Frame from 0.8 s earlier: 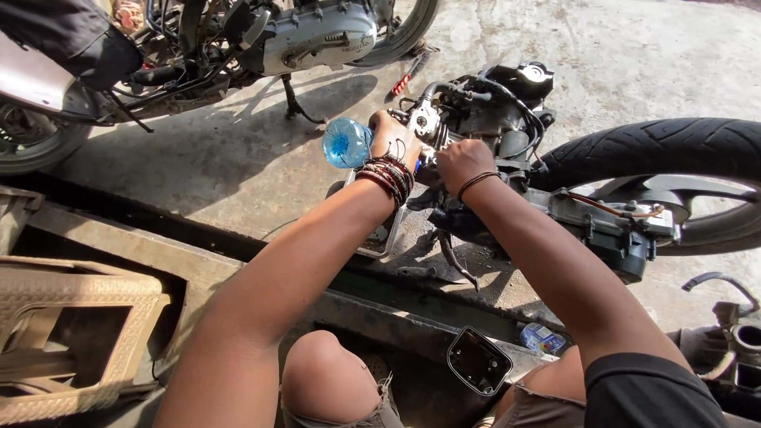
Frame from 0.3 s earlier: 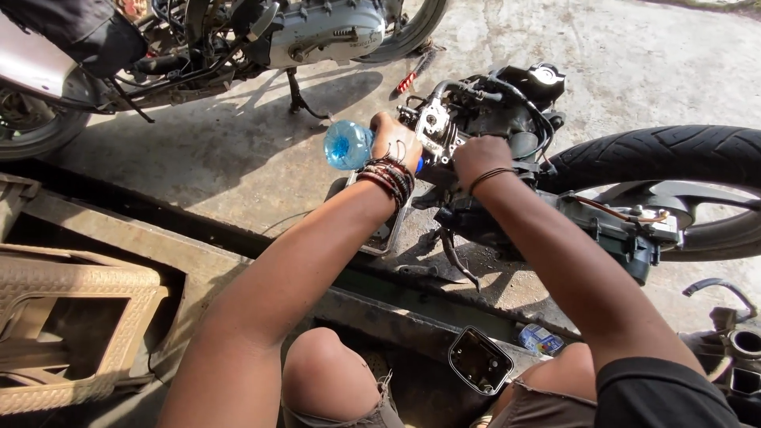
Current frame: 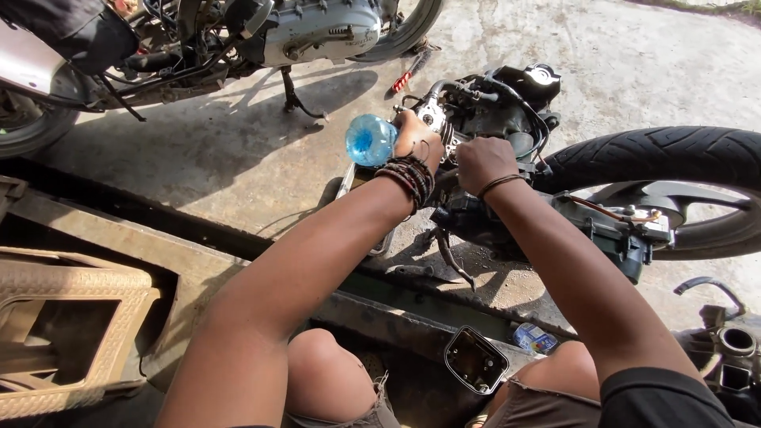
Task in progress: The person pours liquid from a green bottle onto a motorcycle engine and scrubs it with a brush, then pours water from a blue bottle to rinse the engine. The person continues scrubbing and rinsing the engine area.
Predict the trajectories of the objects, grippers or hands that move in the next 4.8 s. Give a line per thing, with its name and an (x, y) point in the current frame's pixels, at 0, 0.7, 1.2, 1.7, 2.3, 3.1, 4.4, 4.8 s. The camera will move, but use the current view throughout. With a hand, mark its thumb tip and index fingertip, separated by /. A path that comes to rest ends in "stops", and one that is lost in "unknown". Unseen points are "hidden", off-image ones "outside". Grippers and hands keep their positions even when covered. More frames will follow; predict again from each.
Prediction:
blue plastic water bottle: (390, 144) (373, 143) (376, 138) (373, 113) (380, 100) (370, 170) (355, 199) (367, 194)
small scrubbing brush: hidden (434, 152) (432, 145) (429, 139) (438, 142) hidden (421, 234) (429, 249)
rectangular metal drip tray: (366, 216) (366, 216) (366, 216) (366, 216) (366, 216) (366, 216) (389, 210) (402, 209)
left hand: (430, 150)/(417, 151) (411, 149)/(399, 150) (410, 135)/(400, 139) (411, 112)/(402, 118) (423, 111)/(399, 116) (369, 184)/(361, 164) (357, 211)/(345, 189) (367, 207)/(357, 185)
right hand: (466, 169)/(470, 169) (446, 172)/(447, 171) (452, 127)/(458, 128) (434, 135)/(434, 132) (453, 130)/(457, 128) (417, 232)/(425, 227) (414, 249)/(417, 256) (418, 254)/(429, 260)

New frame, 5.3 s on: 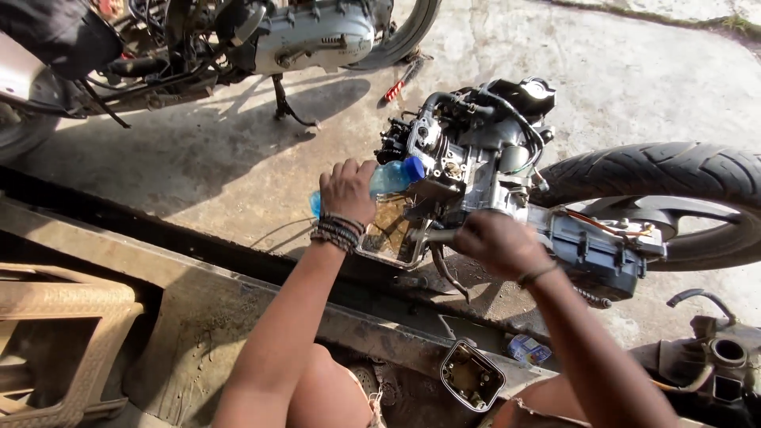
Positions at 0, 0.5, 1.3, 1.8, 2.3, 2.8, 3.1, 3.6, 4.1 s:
blue plastic water bottle: (371, 185) (367, 124) (374, 127) (379, 118) (373, 116) (371, 104) (365, 109) (370, 121) (380, 139)
small scrubbing brush: (445, 237) (442, 143) (435, 155) (437, 150) (438, 146) (435, 146) (438, 141) (452, 128) (451, 148)
left hand: (370, 192)/(372, 168) (389, 131)/(388, 136) (404, 134)/(396, 141) (414, 122)/(405, 121) (409, 121)/(399, 119) (407, 108)/(397, 105) (402, 110)/(391, 107) (401, 119)/(398, 121) (413, 138)/(402, 136)
right hand: (458, 237)/(465, 244) (456, 148)/(455, 146) (446, 140)/(450, 139) (440, 146)/(442, 141) (430, 146)/(441, 139) (437, 142)/(438, 139) (443, 137)/(453, 129) (468, 110)/(477, 114) (463, 140)/(464, 137)

